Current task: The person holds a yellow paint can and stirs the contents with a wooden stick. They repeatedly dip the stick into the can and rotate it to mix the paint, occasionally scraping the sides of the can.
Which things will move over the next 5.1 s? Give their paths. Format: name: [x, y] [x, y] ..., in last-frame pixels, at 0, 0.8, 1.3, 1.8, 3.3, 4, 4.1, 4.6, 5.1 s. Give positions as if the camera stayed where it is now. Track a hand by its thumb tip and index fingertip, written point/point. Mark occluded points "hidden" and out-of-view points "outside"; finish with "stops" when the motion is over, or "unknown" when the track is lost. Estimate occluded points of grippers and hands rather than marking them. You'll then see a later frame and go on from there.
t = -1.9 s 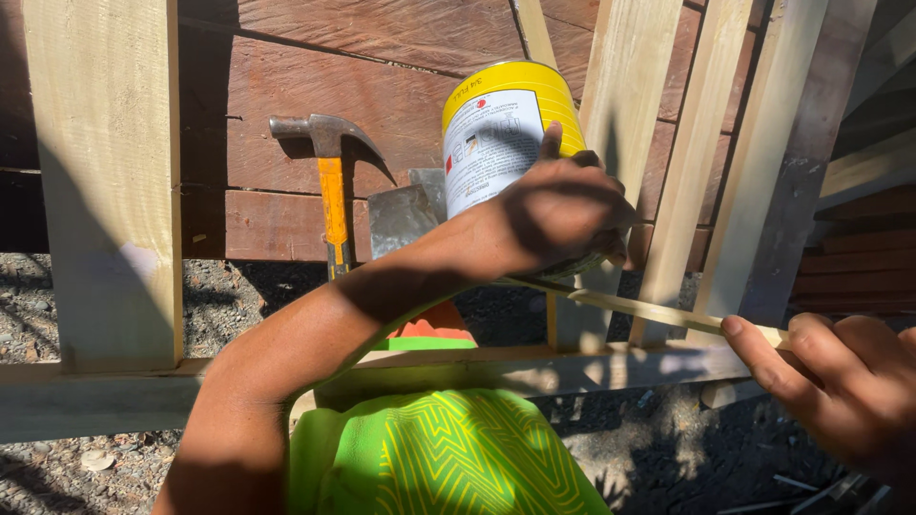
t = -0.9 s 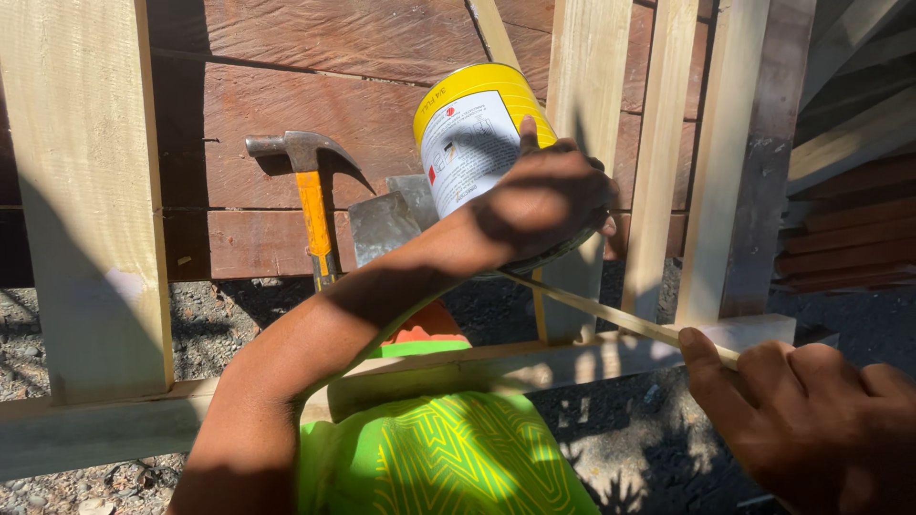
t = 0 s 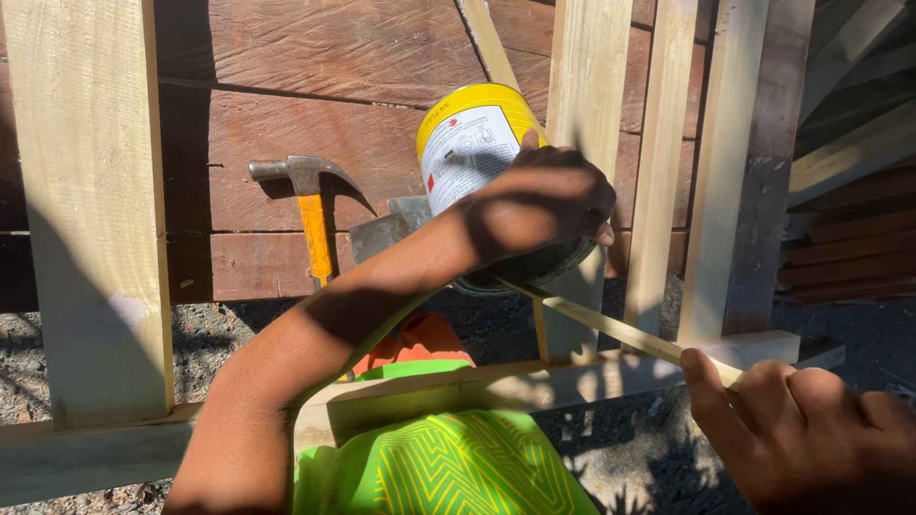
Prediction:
yellow paint can: [501, 183] [505, 183] [503, 191] [502, 151] [496, 149] [515, 135] [509, 117] [452, 108] [442, 130]
long thin wooden stick with splintered end: [687, 358] [710, 355] [662, 336] [698, 366] [652, 340] [659, 265] [653, 274] [755, 313] [726, 325]
left hand: [605, 221]/[607, 221] [601, 174]/[569, 163] [583, 144]/[560, 126] [551, 96]/[545, 84] [521, 43]/[515, 49] [526, 36]/[530, 42] [520, 23]/[525, 22] [407, 11]/[435, 8] [385, 18]/[407, 16]
right hand: [733, 405]/[702, 361] [649, 339]/[624, 290] [592, 307]/[577, 268] [607, 336]/[606, 270] [572, 296]/[588, 256] [615, 237]/[615, 240] [600, 263]/[616, 231] [723, 304]/[732, 271] [694, 310]/[685, 270]

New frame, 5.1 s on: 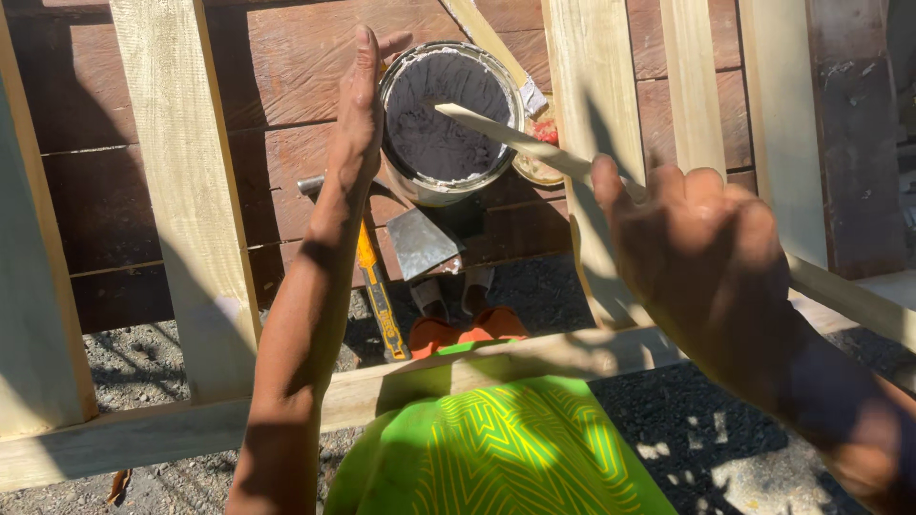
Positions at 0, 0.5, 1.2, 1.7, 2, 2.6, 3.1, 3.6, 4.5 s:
yellow paint can: [447, 123] [453, 138] [443, 137] [453, 154] [454, 141] [457, 136] [458, 140] [481, 174] [477, 176]
long thin wooden stick with splintered end: [680, 212] [636, 182] [632, 148] [626, 102] [634, 131] [602, 78] [639, 105] [681, 160] [695, 199]
left hand: [373, 46]/[401, 41] [395, 90]/[404, 77] [394, 96]/[407, 71] [405, 114]/[417, 93] [398, 105]/[411, 87] [400, 99]/[412, 82] [400, 96]/[413, 77] [436, 117]/[440, 96] [373, 143]/[375, 123]
right hand: [652, 208]/[617, 166] [549, 177]/[541, 152] [542, 155]/[540, 139] [529, 134]/[539, 102] [556, 152]/[537, 108] [540, 96]/[521, 103] [579, 116]/[541, 82] [606, 185]/[569, 157] [772, 226]/[734, 182]

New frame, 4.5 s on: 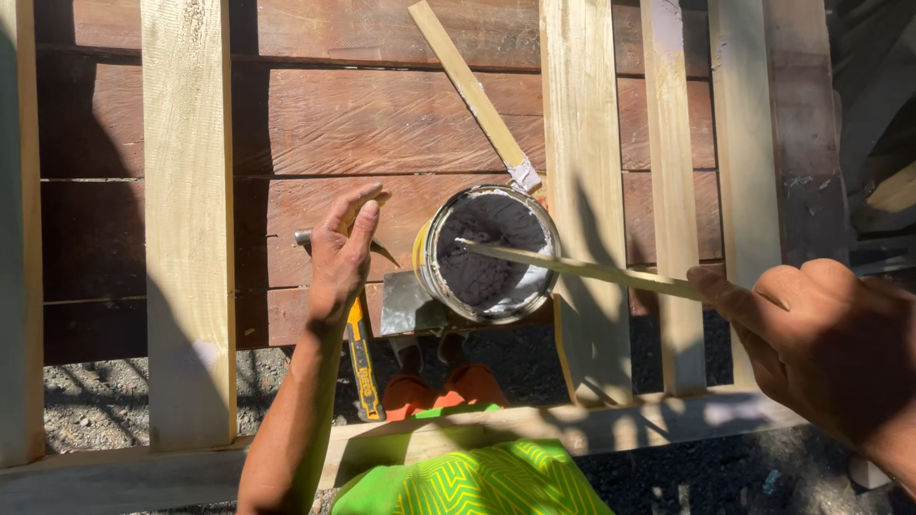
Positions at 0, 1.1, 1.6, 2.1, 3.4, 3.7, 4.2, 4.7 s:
long thin wooden stick with splintered end: [673, 288] [474, 351] [688, 473] outside hidden [526, 467] hidden hidden
flat metal scraper blade: [411, 302] [411, 302] [411, 302] [411, 302] [411, 302] [411, 302] [403, 287] [371, 379]
left hand: [375, 205]/[378, 186] [319, 398]/[316, 380] [355, 497]/[351, 474] outside [250, 327]/[237, 317] [239, 403]/[220, 393] [258, 464]/[224, 448] [338, 319]/[338, 322]
right hand: [741, 321]/[708, 277] [532, 422]/[536, 382] [573, 452]/[584, 428] outside [508, 490]/[513, 492] [529, 458]/[530, 451] [380, 314]/[368, 286] [379, 392]/[379, 382]

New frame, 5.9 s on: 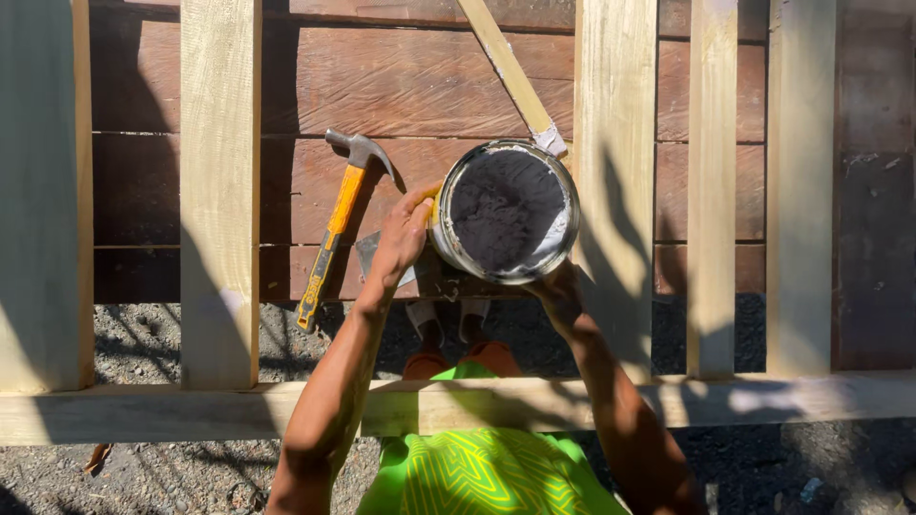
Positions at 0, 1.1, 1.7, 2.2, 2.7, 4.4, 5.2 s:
yellow paint can: [504, 212] [710, 359] [537, 298] [446, 223] [460, 190] [461, 177] [461, 177]
flat wooden stick with putty-coated tip: [510, 70] [510, 70] [510, 70] [510, 70] [490, 74] [807, 134] [815, 177]
dark metal scraper blade: hidden [468, 239] [352, 251] stops
left hand: [426, 209]/[439, 196] [466, 267]/[466, 211] [411, 255]/[416, 227] [370, 183]/[400, 173] [385, 195]/[381, 159] [551, 259]/[555, 228] [545, 255]/[531, 219]
right hand: [521, 275]/[528, 243] [577, 329]/[578, 313] [505, 291]/[507, 281] [524, 197]/[527, 191] [459, 32]/[477, 7] outside [792, 285]/[773, 274]

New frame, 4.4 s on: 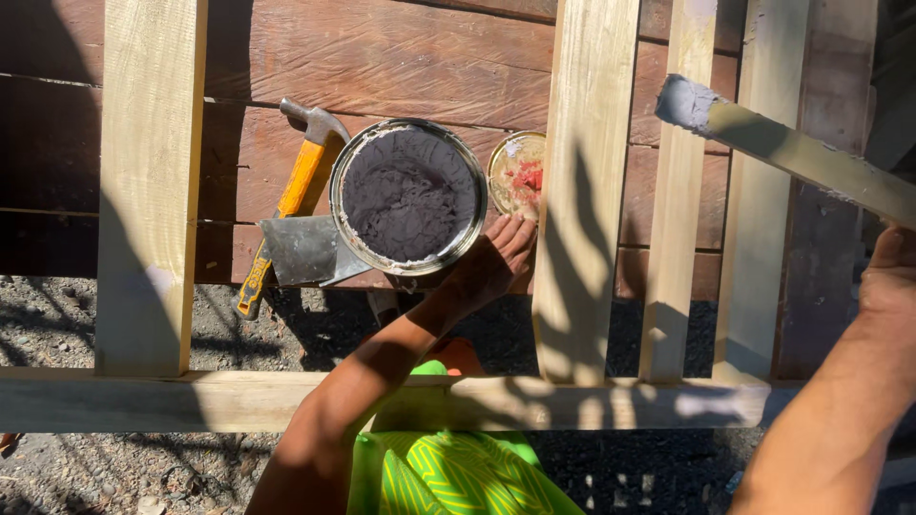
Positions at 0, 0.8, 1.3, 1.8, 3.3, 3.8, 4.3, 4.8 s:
yellow paint can: [408, 196] [408, 196] [408, 196] [408, 196] [423, 176] [414, 174] [427, 175] [429, 174]
flat wooden stick with putty-coated tip: [801, 154] [810, 204] [754, 170] [580, 245] [489, 126] [493, 159] [457, 147] [455, 97]
left hand: [524, 265]/[531, 232] [518, 258]/[507, 219] [532, 268]/[528, 225] [343, 216]/[337, 183] [354, 176]/[365, 142] stops
right hand: outside/[914, 222] [765, 309]/[748, 297] [684, 304]/[681, 282] [710, 276]/[674, 198] [571, 213]/[540, 168] [544, 256]/[558, 249] [560, 222]/[529, 186] [545, 198]/[533, 218]

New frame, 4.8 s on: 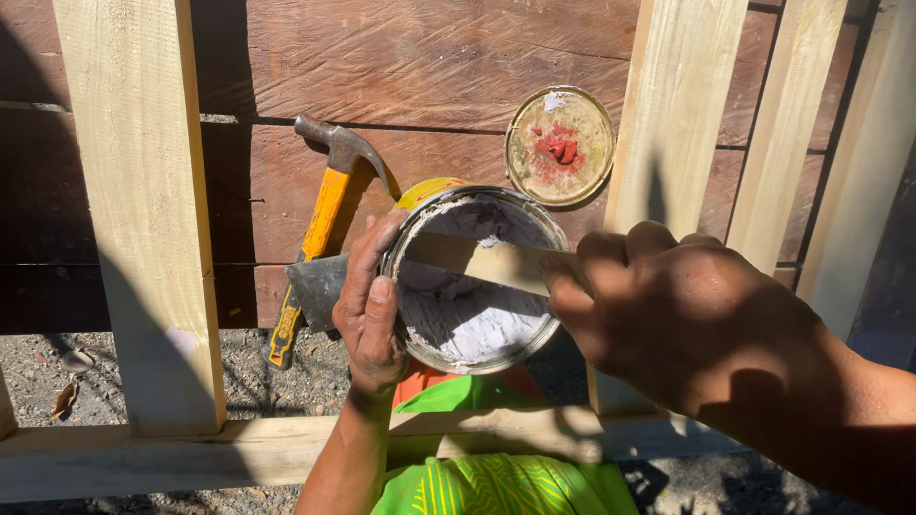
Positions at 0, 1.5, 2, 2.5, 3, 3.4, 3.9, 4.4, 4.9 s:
yellow paint can: [475, 276] [474, 277] [461, 280] [456, 273] [465, 260] [477, 264] [477, 269] [484, 279] [485, 280]
flat wooden stick with putty-coated tip: [551, 272] [588, 266] [589, 273] [601, 290] [614, 285] [621, 295] [619, 289] [550, 313] [578, 287]
left hand: [385, 285]/[393, 227] [399, 258]/[407, 205] [412, 257]/[417, 203] [407, 255]/[409, 202] [402, 259]/[407, 206] [411, 259]/[415, 206] stops
right hand: [631, 333]/[603, 331] [678, 300]/[633, 248] [645, 301]/[621, 288] [668, 336]/[645, 274] [665, 372]/[675, 300] [661, 368]/[640, 305] [650, 351]/[648, 297] [582, 342]/[569, 319] [609, 342]/[612, 306]

